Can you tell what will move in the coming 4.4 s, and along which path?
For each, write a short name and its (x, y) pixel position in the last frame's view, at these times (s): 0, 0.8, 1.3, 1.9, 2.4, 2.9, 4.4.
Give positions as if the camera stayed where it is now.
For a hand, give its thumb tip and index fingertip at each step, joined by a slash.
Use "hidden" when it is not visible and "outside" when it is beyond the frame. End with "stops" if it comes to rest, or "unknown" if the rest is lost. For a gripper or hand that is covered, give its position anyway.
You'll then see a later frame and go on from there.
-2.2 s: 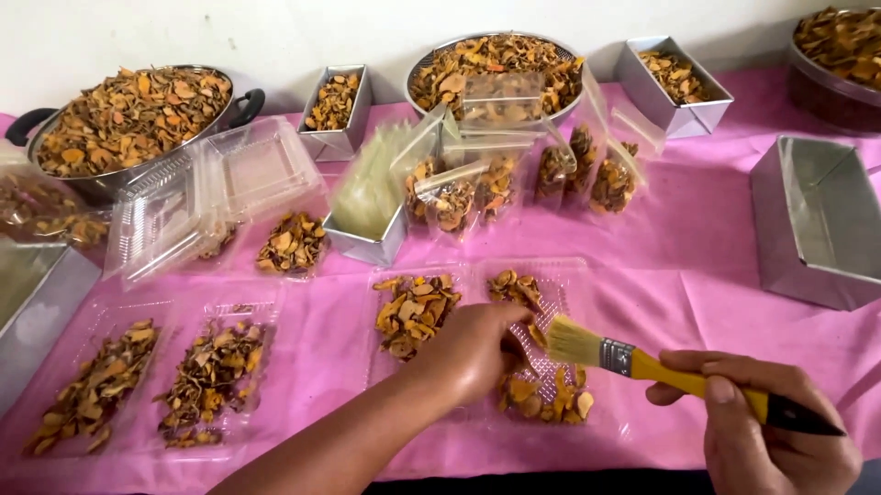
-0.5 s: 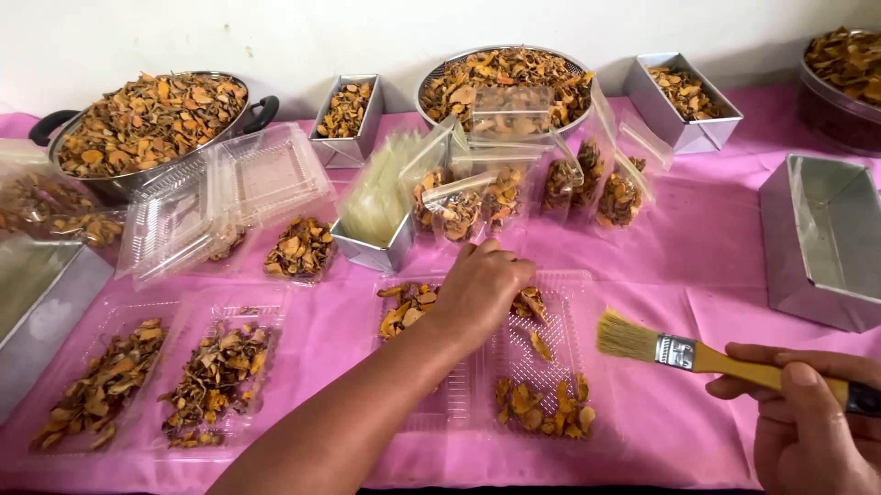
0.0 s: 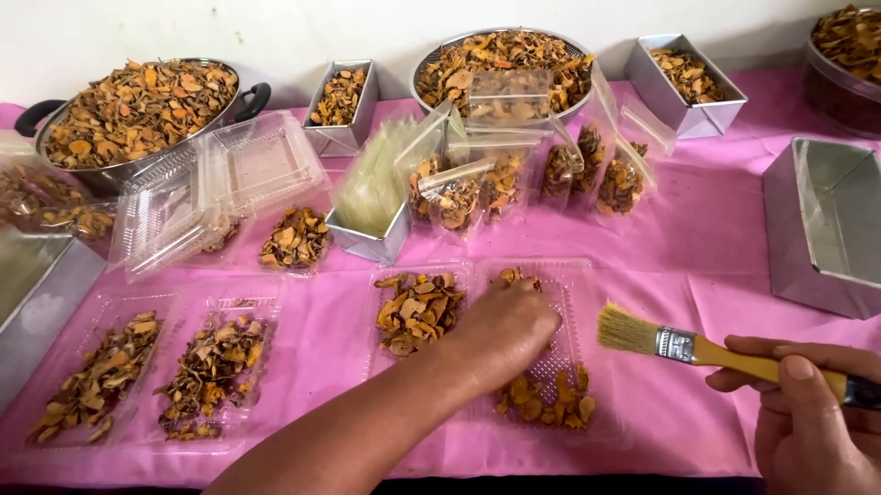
yellow-handled paintbrush: (716, 353) (680, 357) (725, 366) (723, 364) (698, 366) (689, 365) (652, 373)
dried turmeric slice: (546, 332) (557, 326) (540, 297) hidden hidden hidden hidden
left hand: (533, 347)/(519, 361) (555, 328)/(556, 344) (533, 276)/(531, 294) (488, 368)/(503, 395) (519, 399)/(524, 409) (496, 377)/(525, 379) (540, 321)/(539, 321)
right hand: (794, 354)/(773, 364) (734, 390)/(697, 355) (801, 387)/(794, 379) (797, 380)/(764, 374) (775, 384)/(756, 386) (767, 379)/(722, 367) (721, 414)/(702, 394)

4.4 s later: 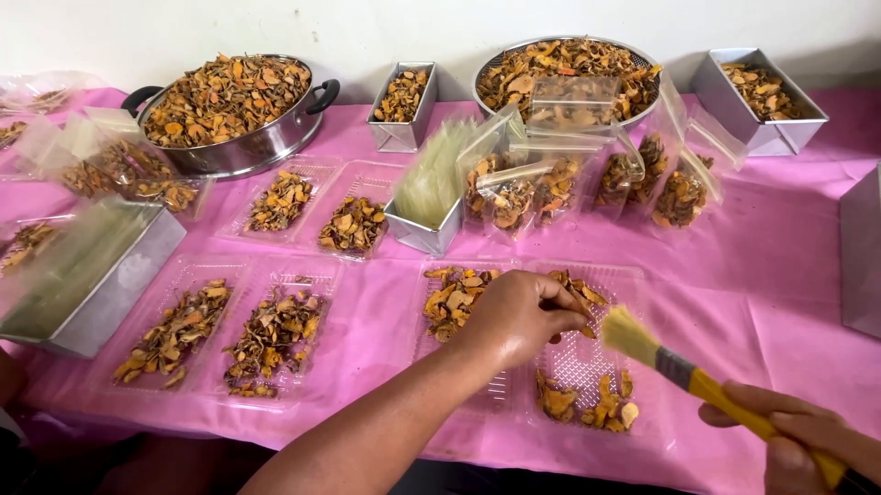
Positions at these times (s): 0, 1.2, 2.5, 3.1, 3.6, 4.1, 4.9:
yellow-handled paintbrush: (702, 385) (760, 386) (735, 395) (687, 411) (732, 377) (767, 371) (776, 380)
dried turmeric slice: hidden hidden (584, 369) (588, 320) (604, 333) hidden hidden
left hand: (587, 322)/(586, 322) (581, 293)/(568, 309) (577, 354)/(578, 364) (579, 310)/(582, 314) (596, 322)/(604, 311) (593, 272)/(607, 271) (583, 431)/(595, 413)
right hand: (776, 433)/(755, 411) (861, 408)/(839, 403) (837, 433)/(810, 420) (726, 413)/(704, 396) (821, 379)/(805, 376) outside/(854, 391) outside/(861, 402)

